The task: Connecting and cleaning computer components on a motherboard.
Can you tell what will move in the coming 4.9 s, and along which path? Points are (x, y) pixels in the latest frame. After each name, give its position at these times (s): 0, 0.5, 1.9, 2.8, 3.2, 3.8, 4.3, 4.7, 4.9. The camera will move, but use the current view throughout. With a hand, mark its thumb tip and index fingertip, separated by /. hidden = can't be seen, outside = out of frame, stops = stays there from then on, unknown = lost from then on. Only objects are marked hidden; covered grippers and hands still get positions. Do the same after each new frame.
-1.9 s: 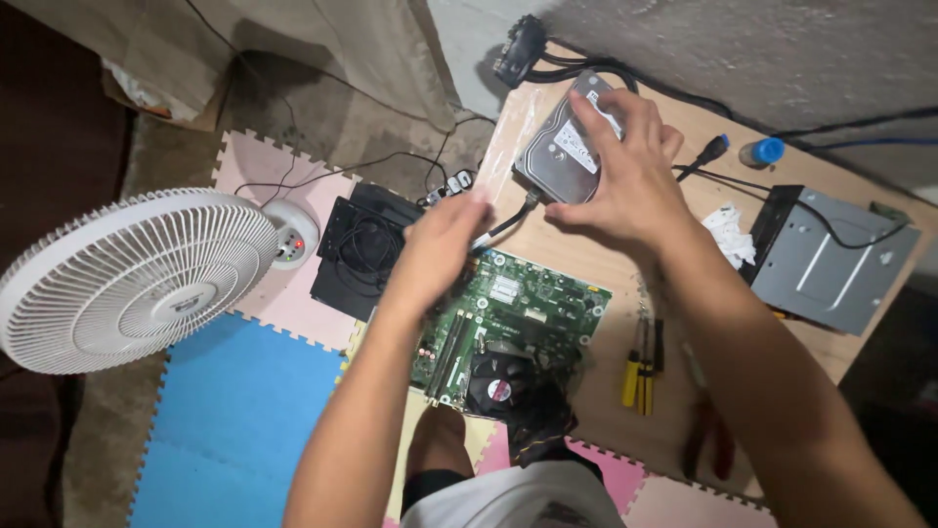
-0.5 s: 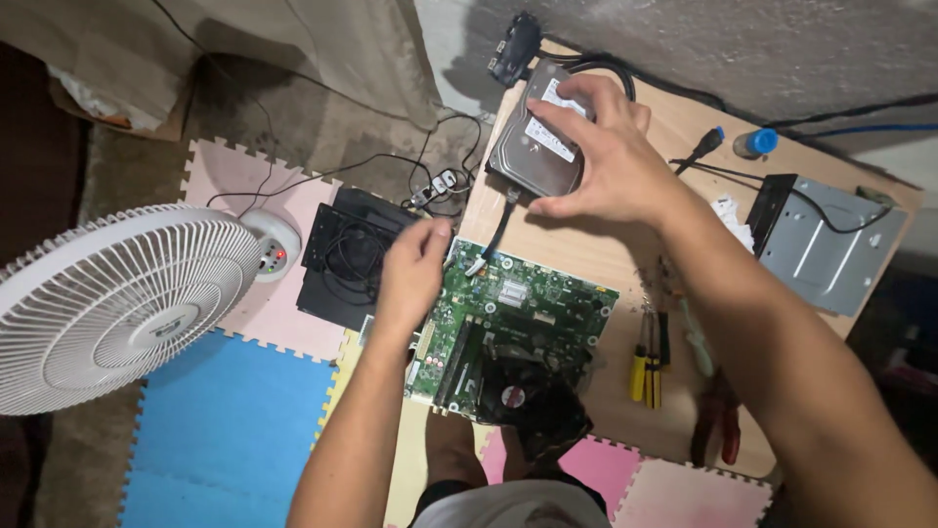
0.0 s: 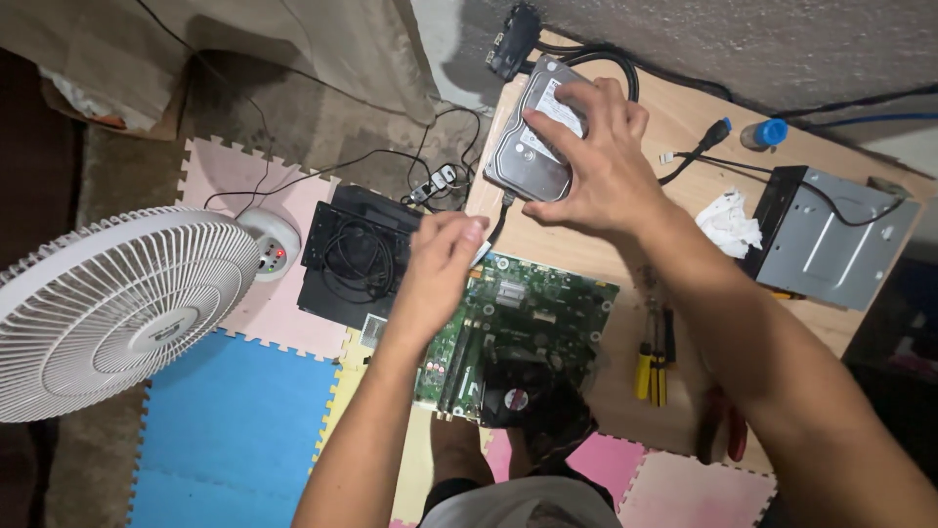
silver hard drive: (539, 133) (538, 128) (538, 141) (529, 97) (531, 105) (531, 105) (531, 105) (531, 105) (532, 118)
green motherboard with fan: (516, 340) (519, 341) (514, 346) (514, 346) (514, 346) (501, 356) (503, 356) (508, 338) (508, 338)
black USB port module with cables: (513, 41) (513, 41) (496, 37) (520, 65) (533, 80) stops
left hand: (471, 233)/(478, 224) (451, 249)/(455, 228) (502, 63)/(469, 43) (511, 58)/(504, 82) (429, 282)/(418, 255) (425, 385)/(408, 356) (428, 389)/(409, 363) (459, 327)/(432, 296) (475, 262)/(431, 224)
right hand: (531, 219)/(527, 121) (533, 218)/(523, 122) (543, 226)/(517, 137) (528, 180)/(533, 114) (587, 223)/(591, 185) (590, 373)/(594, 355) (596, 384)/(599, 361) (568, 299)/(575, 270) (542, 221)/(539, 181)

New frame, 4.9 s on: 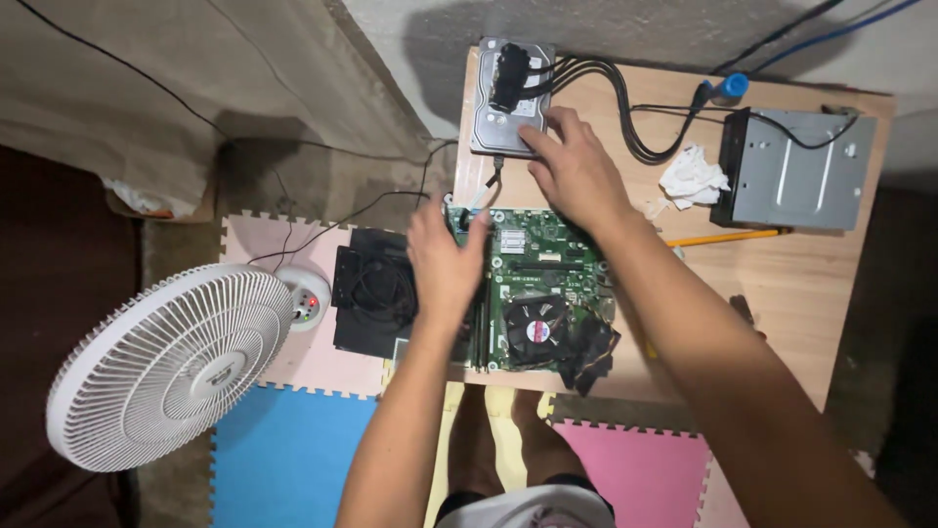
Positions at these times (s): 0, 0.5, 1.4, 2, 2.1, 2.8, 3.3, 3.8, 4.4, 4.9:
silver hard drive: (511, 100) (501, 86) (523, 72) (568, 72) (583, 75) (604, 77) (604, 77) (604, 77) (541, 95) (550, 126)
green motherboard with fan: (529, 290) (538, 290) (549, 288) stops
black USB port module with cables: (509, 78) (509, 78) (531, 75) outside outside outside outside (557, 6) (486, 64) (486, 64)
left hand: (482, 215)/(438, 190) (488, 226)/(455, 185) (532, 129)/(485, 70) (528, 151)/(534, 48) (529, 151)/(566, 53) (631, 60)/(627, 8) outside (653, 122)/(651, 117) (497, 163)/(471, 121) (513, 143)/(509, 155)
right hand: (535, 167)/(523, 128) (568, 204)/(564, 182) (587, 81)/(578, 24) outside outside outside outside (610, 12)/outside (548, 139)/(529, 84) (561, 177)/(542, 87)

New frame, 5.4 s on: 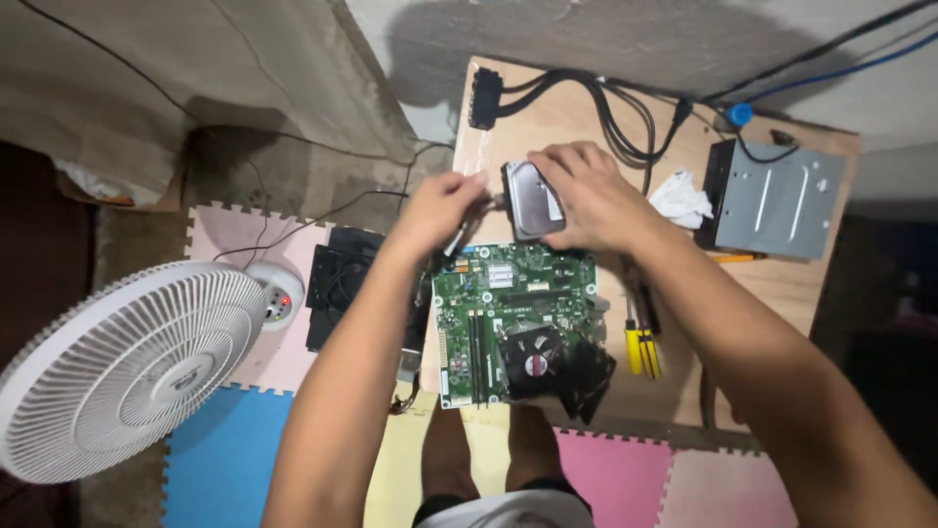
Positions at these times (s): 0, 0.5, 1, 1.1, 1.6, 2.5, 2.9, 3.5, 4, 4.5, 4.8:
silver hard drive: (545, 197) (537, 213) (515, 189) (517, 186) (526, 193) (528, 206) (530, 205) (529, 215) (528, 214) (524, 208) (524, 208)
black SATA data cable with white tag: (463, 227) (452, 204) stops
multicolored SATA power cable: (454, 279) (454, 279) (454, 279) (454, 279) (454, 279) (454, 279) (454, 279) (454, 279) (430, 283) (411, 287) (393, 273)
left hand: (483, 185)/(483, 202) (451, 282)/(440, 264) (462, 270)/(452, 256) (461, 269)/(451, 255) (461, 266)/(449, 251) (472, 221)/(449, 190) (453, 293)/(416, 256) (451, 311)/(406, 275) (448, 312)/(425, 290) (420, 297)/(402, 269) (393, 268)/(392, 259)
right hand: (551, 242)/(534, 153) (560, 251)/(510, 171) (535, 232)/(503, 144) (534, 231)/(507, 143) (528, 241)/(525, 148) (521, 251)/(516, 164) (530, 253)/(523, 174) (567, 234)/(561, 193) (545, 250)/(536, 206) (608, 327)/(609, 310) (632, 378)/(631, 363)

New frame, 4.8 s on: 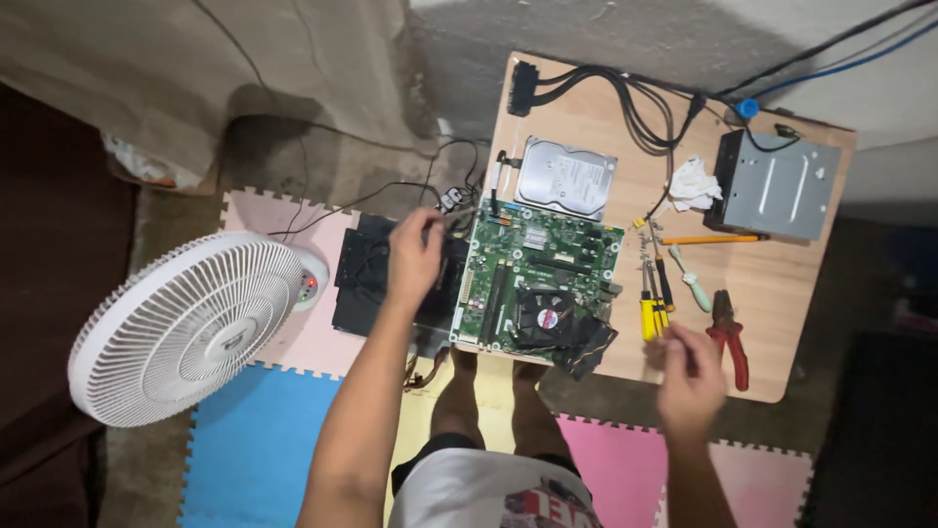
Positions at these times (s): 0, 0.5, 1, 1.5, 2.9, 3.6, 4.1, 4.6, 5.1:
multicolored SATA power cable: (454, 214) (441, 232) (461, 148) (464, 142) (513, 178) (515, 164) stops
left hand: (442, 229)/(441, 222) (440, 242)/(433, 239) (410, 215)/(406, 225) (434, 190)/(436, 190) (479, 180)/(473, 138) (492, 152)/(493, 136) (498, 148)/(495, 145) (479, 137)/(477, 128) (505, 168)/(482, 124)
right hand: (669, 339)/(668, 325) (470, 234)/(461, 218) (512, 176)/(516, 190) (530, 186)/(547, 160) (539, 136)/(541, 126) (561, 163)/(555, 146) (553, 163)/(553, 140) (551, 141)/(551, 119) (549, 159)/(549, 129)

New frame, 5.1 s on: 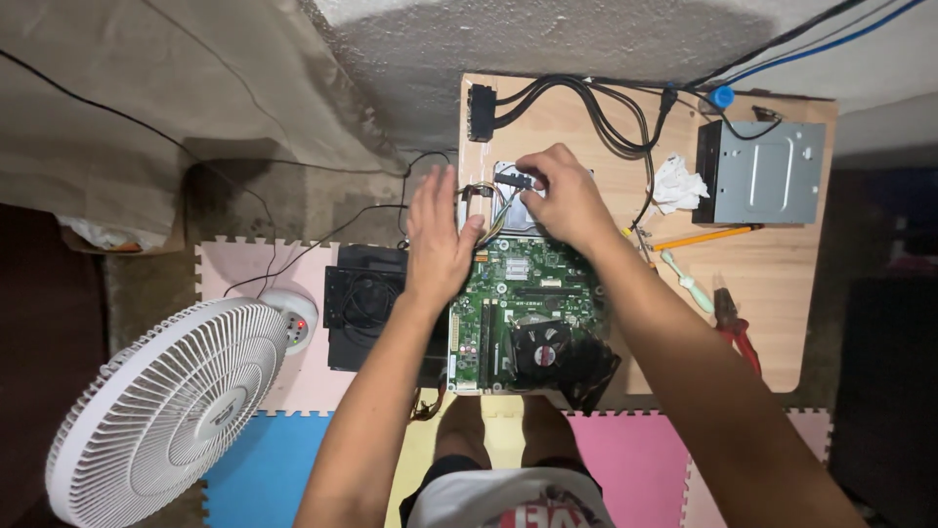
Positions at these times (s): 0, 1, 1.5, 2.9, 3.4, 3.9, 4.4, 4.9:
black USB port module with cables: (481, 113) (481, 113) (481, 113) (555, 178) (583, 190) (555, 238) (711, 206) (864, 94)
multicolored SATA power cable: (495, 208) (471, 96) (483, 91) (545, 102) stops
small green circuit board with black wire: (765, 113) (765, 113) (765, 113) (765, 113) (765, 113) (765, 113) (765, 164) (902, 245)
left hand: (477, 215)/(447, 171) (420, 121)/(410, 91) (429, 89)/(413, 82) (575, 196)/(545, 152) (602, 212)/(569, 161) (575, 254)/(540, 206) (744, 230)/(715, 150) (891, 115)/(890, 47)
right hand: (523, 196)/(519, 166) (550, 110)/(574, 86) (583, 112)/(608, 98) (672, 155)/(647, 121) (689, 102)/(663, 97) (721, 131)/(718, 110) (925, 107)/(906, 93) outside

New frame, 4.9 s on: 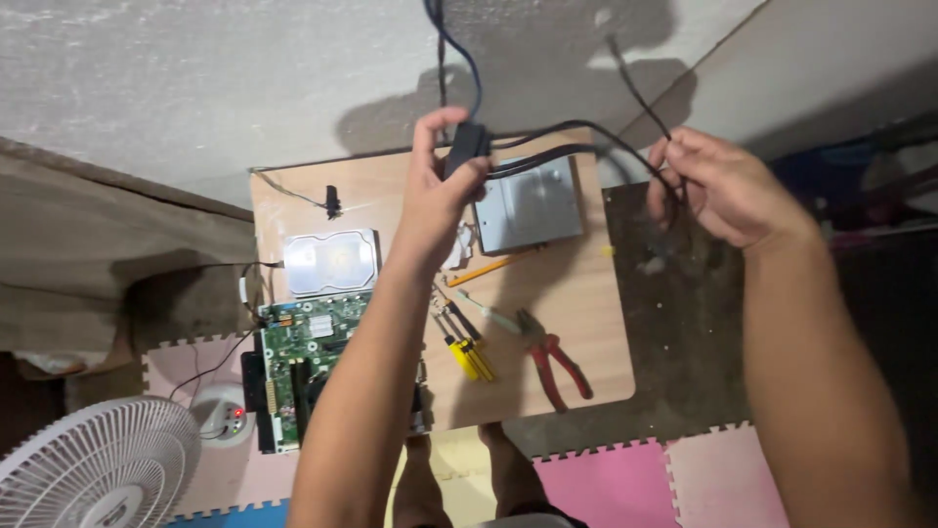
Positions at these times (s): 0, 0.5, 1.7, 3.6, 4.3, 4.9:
black USB port module with cables: (466, 155) (461, 186) (483, 242) stops
small green circuit board with black wire: (663, 246) hidden (548, 376) (517, 411) (531, 394) (558, 375)
left hand: (480, 168)/(460, 120) (474, 193)/(447, 160) (372, 469)/(393, 452) (530, 436)/(514, 408) (543, 414)/(517, 367) (568, 454)/(493, 423)
right hand: (667, 146)/(649, 165) (607, 143)/(605, 141) (523, 307)/(526, 290) outside (596, 368)/(578, 359) (571, 384)/(559, 386)

